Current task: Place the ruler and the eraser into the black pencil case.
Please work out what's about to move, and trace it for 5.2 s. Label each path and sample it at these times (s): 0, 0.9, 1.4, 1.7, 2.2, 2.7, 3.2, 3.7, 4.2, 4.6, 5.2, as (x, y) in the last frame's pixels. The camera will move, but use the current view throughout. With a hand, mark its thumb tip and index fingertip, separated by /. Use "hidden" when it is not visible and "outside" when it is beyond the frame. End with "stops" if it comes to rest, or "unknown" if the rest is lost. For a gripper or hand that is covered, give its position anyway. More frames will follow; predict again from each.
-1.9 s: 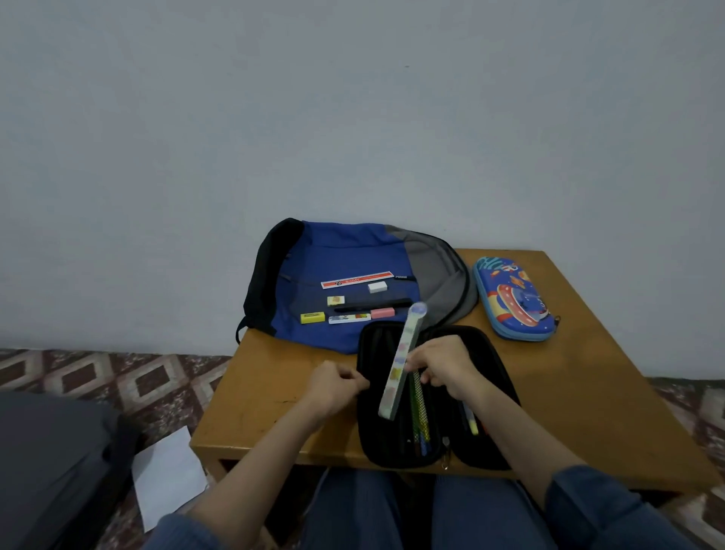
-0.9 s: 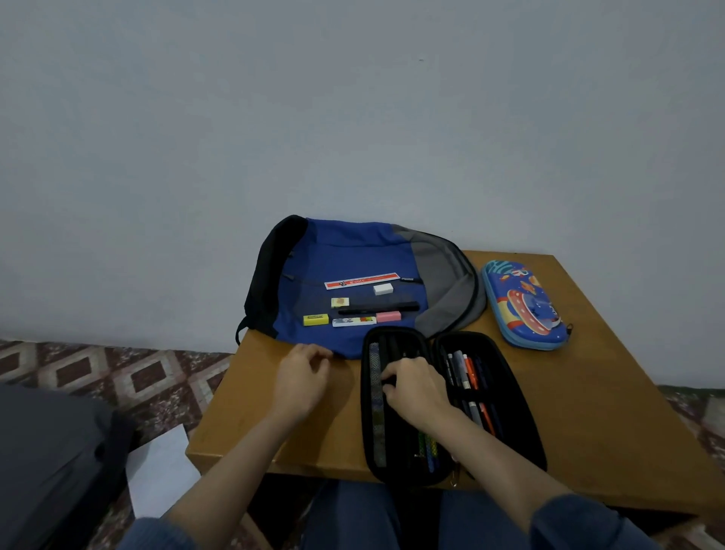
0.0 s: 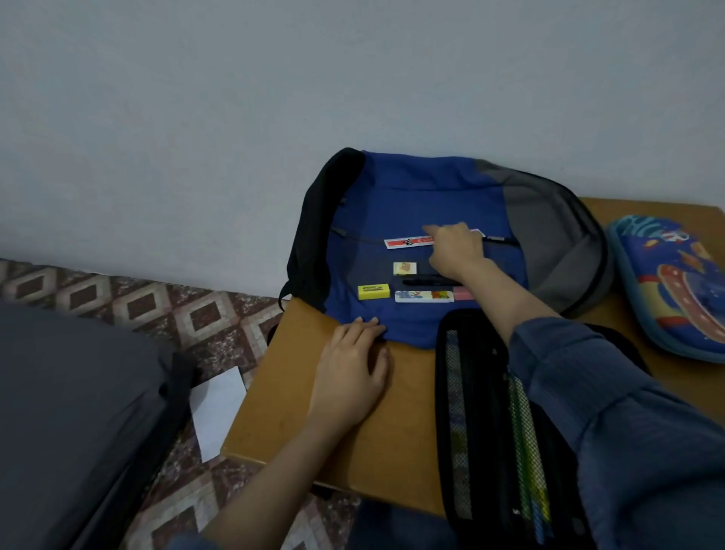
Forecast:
red and white ruler: (428, 239) (478, 305) (534, 408) (546, 424) (535, 448) (483, 482) (483, 475) stops
black pen: (442, 280) (442, 280) (442, 280) (442, 280) (442, 280) (442, 280) (442, 280) (442, 280) (452, 278) (506, 244) (542, 338)
black pencil case: (544, 437) (544, 437) (558, 435) (554, 429) (559, 437) stops
left hand: (385, 343)/(384, 316) (393, 350)/(387, 317) (498, 440)/(466, 436) (493, 445)/(462, 421) (465, 426)/(461, 448) (464, 422)/(467, 452) (397, 356)/(396, 321) (402, 378)/(392, 317) (401, 377)/(393, 321) (404, 363)/(393, 321) (489, 445)/(465, 445)
right hand: (437, 250)/(429, 228) (496, 302)/(495, 323) (522, 368)/(513, 374) (538, 375)/(528, 383) (526, 396)/(520, 406) (481, 392)/(481, 405) (479, 396)/(466, 374) (505, 289)/(494, 279) (498, 285)/(493, 279) (529, 260)/(528, 257) (575, 302)/(578, 308)

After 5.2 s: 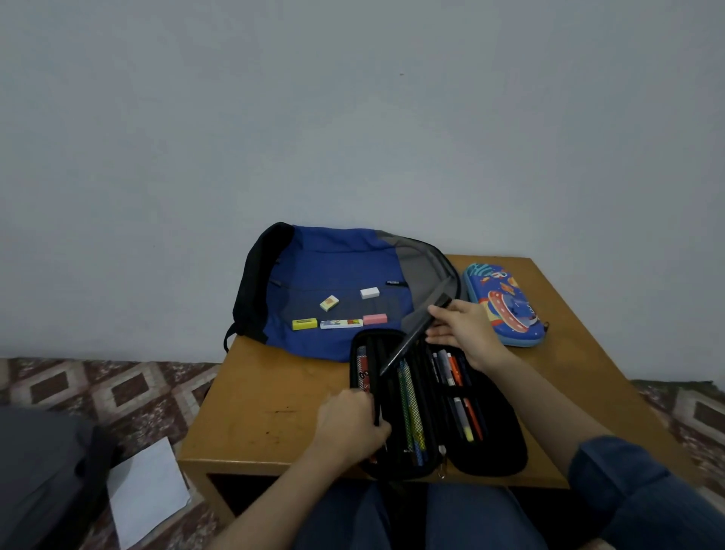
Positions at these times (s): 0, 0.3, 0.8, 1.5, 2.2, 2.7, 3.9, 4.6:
black pen: (415, 335) (404, 360) (370, 387) hidden hidden hidden hidden hidden
long patterned eraser: (341, 323) (341, 323) (341, 323) (341, 323) (341, 323) (353, 303) (386, 417) (384, 422)
left hand: (387, 410)/(372, 415) (371, 410)/(362, 420) (374, 407)/(367, 417) (327, 375)/(331, 367) (321, 375)/(313, 345) (321, 377)/(313, 346) (327, 373)/(318, 352) (386, 413)/(383, 380)
right hand: (428, 308)/(429, 311) (416, 332)/(430, 322) (375, 384)/(371, 353) (371, 379)/(365, 370) (351, 325)/(346, 313) (349, 311)/(358, 314) (401, 392)/(375, 374) (408, 385)/(385, 377)

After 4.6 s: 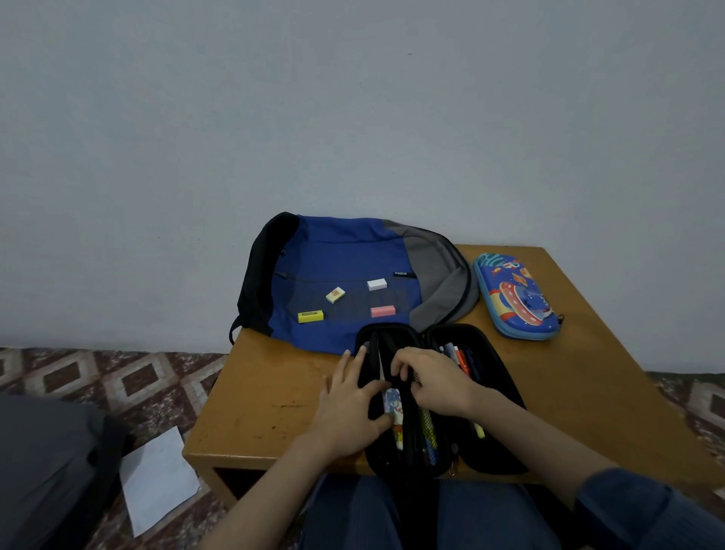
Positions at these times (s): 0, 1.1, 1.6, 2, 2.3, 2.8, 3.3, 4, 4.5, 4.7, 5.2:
pink eraser: (383, 311) (383, 311) (384, 311) (387, 320) (387, 359) (384, 382) stops
yellow eraser: (310, 316) (310, 316) (310, 316) (310, 316) (310, 316) (310, 316) (310, 316) (323, 318) (381, 314) (388, 331) (381, 337)
left hand: (394, 409)/(391, 374) (339, 366)/(331, 332) (354, 352)/(340, 332) (373, 377)/(361, 373) (373, 376)/(365, 342) (374, 374)/(361, 341) (305, 357)/(295, 333) (302, 358)/(295, 334) (302, 359)/(295, 335) (338, 344)/(335, 345) (373, 354)/(362, 363)
right hand: (417, 380)/(393, 371) (388, 299)/(393, 291) (387, 309)/(394, 308) (393, 320)/(388, 305) (389, 349)/(383, 344) (376, 372)/(376, 364) (343, 315)/(341, 318) (324, 324)/(324, 313) (382, 316)/(379, 314) (391, 324)/(386, 327) (386, 335)/(389, 328)

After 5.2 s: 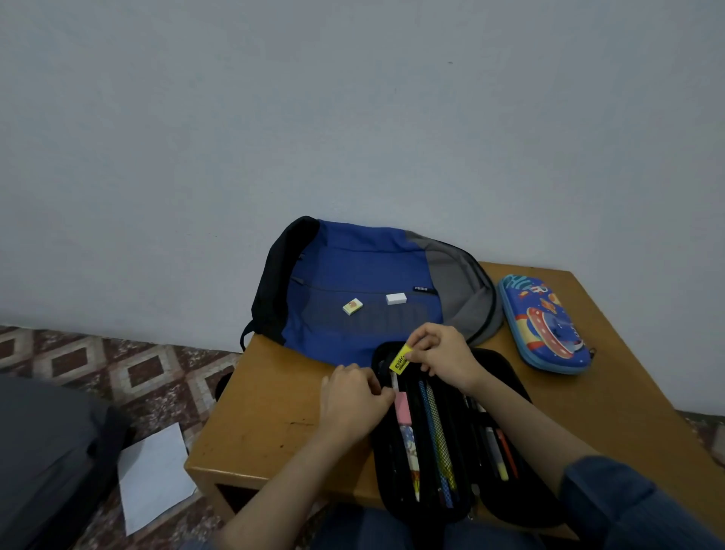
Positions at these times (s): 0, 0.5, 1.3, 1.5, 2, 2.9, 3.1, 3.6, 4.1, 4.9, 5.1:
yellow eraser: (401, 358) (400, 374) (397, 386) stops
white eraser: (395, 298) (395, 298) (395, 298) (395, 298) (397, 312) (401, 365) (397, 363) stops
left hand: (392, 377)/(379, 384) (387, 380)/(382, 391) (359, 372)/(355, 345) (360, 373)/(355, 345) (358, 377)/(355, 348) (387, 375)/(383, 383) (387, 376)/(387, 383) (388, 370)/(394, 350) (387, 372)/(394, 355) (333, 369)/(328, 340) (332, 368)/(328, 338)
right hand: (405, 355)/(410, 349) (397, 365)/(405, 359) (415, 315)/(409, 318) (402, 309)/(399, 289) (404, 313)/(396, 301) (406, 358)/(406, 357) (395, 359)/(395, 360) (399, 377)/(411, 372) (393, 369)/(415, 362) (399, 331)/(394, 340) (380, 317)/(366, 299)

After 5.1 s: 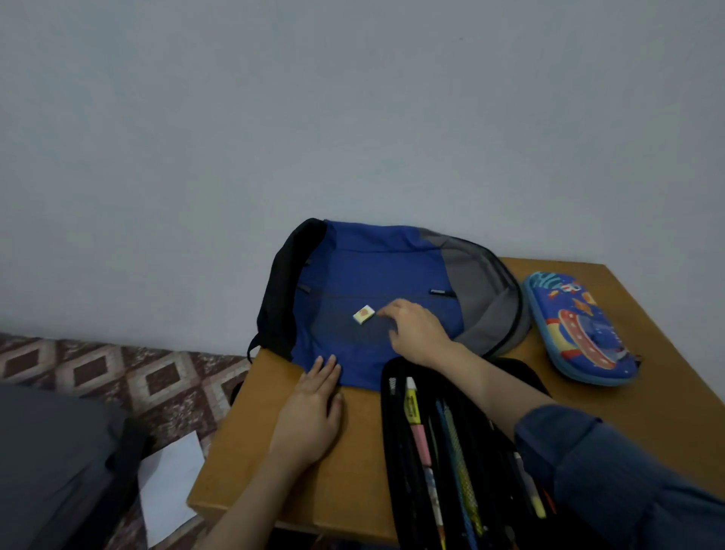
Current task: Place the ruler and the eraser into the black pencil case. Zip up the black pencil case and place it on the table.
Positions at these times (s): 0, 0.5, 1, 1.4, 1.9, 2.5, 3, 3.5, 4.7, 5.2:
small cream eraser with picture: (364, 314) (364, 330) (427, 407) (422, 461) (427, 474) (427, 474) hidden hidden hidden hidden
black pencil case: (487, 459) (487, 459) (487, 459) (487, 459) (487, 459) (485, 461) (442, 459) (510, 393) (550, 394) (541, 521)
left hand: (342, 386)/(337, 352) (341, 383)/(337, 348) (335, 391)/(331, 366) (338, 411)/(331, 378) (355, 424)/(352, 400) (423, 449)/(417, 402) (426, 428)/(382, 393) (410, 347)/(461, 358) (418, 381)/(425, 395) (442, 353)/(446, 369)
right hand: (393, 327)/(377, 307) (368, 329)/(364, 321) (426, 405)/(428, 398) (425, 450)/(421, 455) (459, 429)/(461, 436) (576, 368)/(557, 404) (461, 451)/(468, 402) (530, 383)/(518, 368) (565, 387)/(554, 380) (569, 509)/(515, 469)

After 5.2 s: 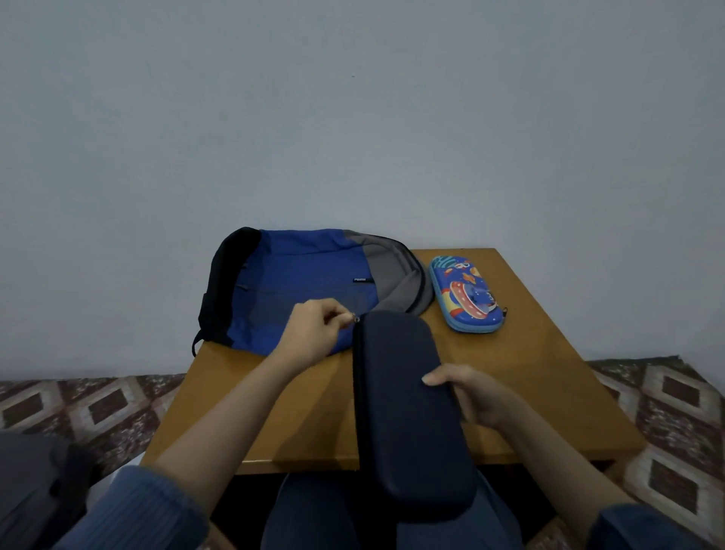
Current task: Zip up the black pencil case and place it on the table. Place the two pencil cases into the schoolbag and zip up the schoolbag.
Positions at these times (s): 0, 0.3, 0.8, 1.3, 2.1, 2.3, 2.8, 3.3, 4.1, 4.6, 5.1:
black pencil case: (411, 411) (404, 327) (419, 332) (411, 337) (441, 291) (504, 283) (523, 290) (512, 281) (518, 294) stops
blue and grey backpack: (314, 288) (314, 288) (314, 288) (314, 288) (314, 288) (314, 288) (314, 288) (313, 287) (307, 319) (304, 323) (364, 298)
left hand: (345, 311)/(349, 323) (312, 312)/(313, 324) (332, 336)/(334, 346) (404, 395)/(393, 316) (397, 309)/(400, 308) (388, 323)/(367, 305) (383, 345)/(369, 320) (371, 340)/(368, 316) (332, 359)/(337, 359) (319, 382)/(325, 356) (351, 326)/(358, 308)
right hand: (419, 391)/(397, 384) (484, 323)/(427, 338) (427, 322)/(430, 322) (407, 327)/(417, 329) (450, 321)/(469, 318) (516, 309)/(525, 318) (550, 309)/(556, 317) (530, 311)/(543, 301) (341, 386)/(349, 389) (361, 369)/(368, 395) (467, 285)/(456, 315)

